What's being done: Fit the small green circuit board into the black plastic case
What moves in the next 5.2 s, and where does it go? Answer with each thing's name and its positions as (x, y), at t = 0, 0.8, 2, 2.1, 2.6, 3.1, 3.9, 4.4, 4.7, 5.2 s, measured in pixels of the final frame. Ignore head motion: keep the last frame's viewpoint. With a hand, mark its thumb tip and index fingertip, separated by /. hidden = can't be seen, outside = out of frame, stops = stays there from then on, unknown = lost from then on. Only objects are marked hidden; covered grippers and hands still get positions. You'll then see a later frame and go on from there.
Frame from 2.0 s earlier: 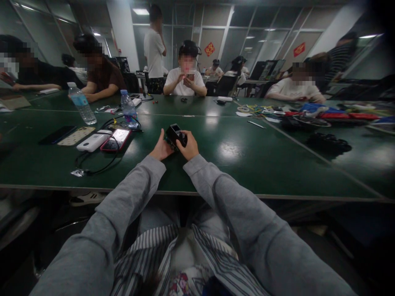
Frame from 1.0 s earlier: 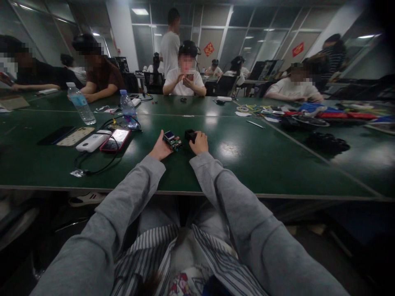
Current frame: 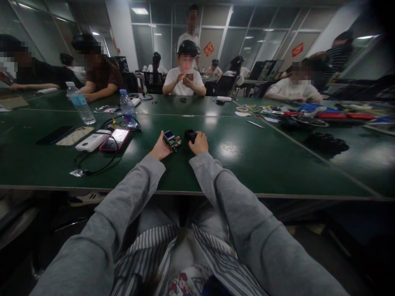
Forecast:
black plastic case: (191, 136) (174, 139) (176, 142) (175, 142) (176, 142) (174, 142) (188, 127) (193, 133) stops
left hand: (163, 131)/(175, 135) (162, 131)/(175, 134) (172, 131)/(180, 135) (172, 131)/(180, 135) (173, 131)/(181, 134) (171, 131)/(178, 136) (165, 129)/(175, 135) (159, 133)/(174, 134) stops
right hand: (191, 141)/(195, 134) (173, 146)/(176, 135) (175, 142)/(182, 139) (175, 142)/(182, 140) (175, 143)/(183, 142) (173, 142)/(180, 139) (186, 133)/(193, 120) (193, 139)/(196, 130) (195, 134)/(202, 127) (197, 131)/(207, 123)

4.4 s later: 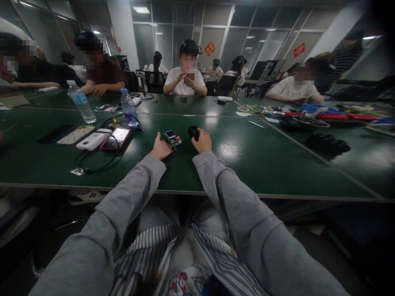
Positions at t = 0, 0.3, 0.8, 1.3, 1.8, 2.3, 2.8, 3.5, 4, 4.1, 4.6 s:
black plastic case: (194, 133) (192, 134) (192, 134) (193, 132) (174, 137) (173, 141) (175, 141) (177, 140) (176, 141) (174, 141) (177, 137)
left hand: (159, 132)/(175, 134) (160, 132)/(175, 134) (160, 132)/(175, 133) (160, 132)/(175, 134) (161, 131)/(176, 135) (170, 131)/(177, 134) (171, 129)/(180, 133) (172, 130)/(182, 133) (172, 131)/(181, 134) (171, 130)/(181, 134) (172, 126)/(181, 131)
right hand: (193, 138)/(197, 130) (196, 134)/(202, 127) (198, 131)/(208, 123) (192, 137)/(198, 129) (173, 143)/(177, 133) (174, 140)/(179, 135) (175, 141)/(181, 139) (177, 140)/(186, 140) (177, 141)/(184, 140) (177, 141)/(184, 141) (177, 136)/(184, 137)

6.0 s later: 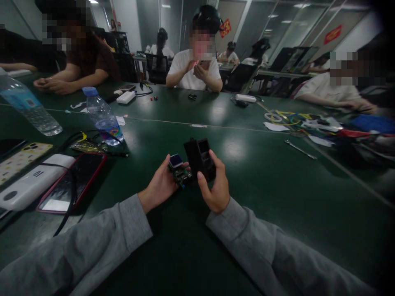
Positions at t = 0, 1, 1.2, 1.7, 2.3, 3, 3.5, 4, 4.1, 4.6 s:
black plastic case: (201, 160) (208, 163) (207, 162) (208, 162) (207, 163) (197, 167) (189, 173) (183, 175) stops
left hand: (171, 155)/(185, 160) (182, 168)/(184, 162) (183, 170)/(184, 162) (184, 171)/(187, 162) (180, 165)/(187, 162) (174, 159)/(186, 165) (173, 158)/(186, 166) (173, 158)/(186, 166) (174, 159)/(185, 165) (178, 162)/(188, 164)
right hand: (200, 173)/(210, 151) (209, 168)/(212, 157) (209, 168)/(211, 158) (207, 169)/(210, 157) (209, 171)/(210, 156) (200, 183)/(208, 163) (192, 187)/(197, 167) (182, 190)/(187, 169) (182, 191)/(186, 170) (184, 191)/(185, 176)

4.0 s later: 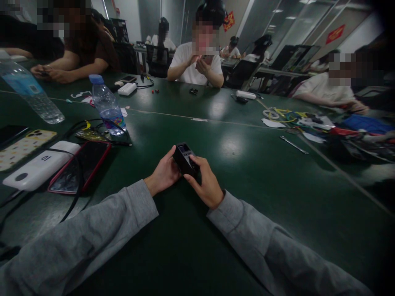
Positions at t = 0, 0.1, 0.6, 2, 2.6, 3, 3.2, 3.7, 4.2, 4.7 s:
left hand: (177, 147)/(189, 154) (178, 148)/(188, 154) (182, 150)/(191, 152) (194, 166)/(195, 156) (195, 171)/(195, 156) (194, 167)/(190, 154) (195, 167)/(190, 153) (194, 168)/(189, 153) (191, 160)/(193, 156) (187, 153)/(190, 157)
right hand: (186, 175)/(190, 156) (185, 176)/(190, 157) (187, 176)/(189, 162) (197, 167)/(206, 163) (197, 166)/(205, 163) (200, 163)/(207, 163) (199, 163)/(207, 162) (199, 164)/(207, 163) (198, 167)/(204, 163) (196, 167)/(198, 159)

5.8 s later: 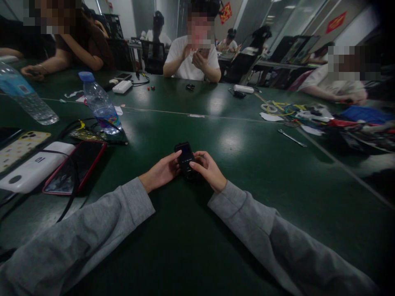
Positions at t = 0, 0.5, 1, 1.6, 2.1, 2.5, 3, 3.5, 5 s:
black plastic case: (186, 160) (187, 160) (187, 161) (187, 160) (187, 158) (188, 161) (213, 144) (207, 151) (206, 150)
left hand: (182, 151)/(186, 154) (184, 154)/(187, 153) (188, 166)/(189, 154) (189, 165)/(189, 153) (180, 150)/(185, 152) (177, 148)/(185, 152) (175, 145)/(186, 150) (174, 146)/(185, 150) (177, 149)/(185, 150)
right hand: (190, 163)/(195, 156) (191, 163)/(200, 161) (191, 164)/(200, 163) (191, 163)/(199, 161) (191, 162)/(196, 154) (185, 171)/(193, 149) (209, 155)/(220, 138) (206, 157)/(213, 143) (206, 159)/(212, 144)

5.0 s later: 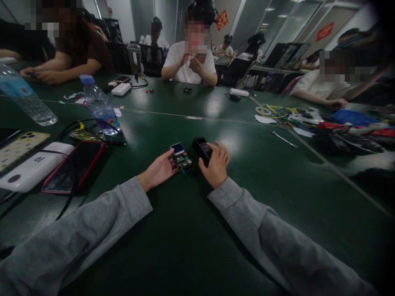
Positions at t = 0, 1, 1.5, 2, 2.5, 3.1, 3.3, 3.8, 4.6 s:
black plastic case: (202, 150) (191, 151) (186, 152) (183, 158) (181, 159) (183, 160) (184, 160) (187, 161) (188, 161)
left hand: (174, 149)/(182, 151) (172, 146)/(180, 152) (172, 146)/(181, 152) (173, 147)/(180, 152) (183, 162)/(185, 154) (184, 167)/(185, 155) (184, 167)/(185, 154) (188, 167)/(188, 152) (189, 169)/(187, 154)
right hand: (202, 159)/(207, 144) (194, 166)/(200, 147) (189, 167)/(194, 148) (186, 170)/(186, 154) (193, 161)/(192, 155) (188, 166)/(190, 154) (189, 165)/(191, 154) (192, 162)/(194, 155) (192, 163)/(199, 158)

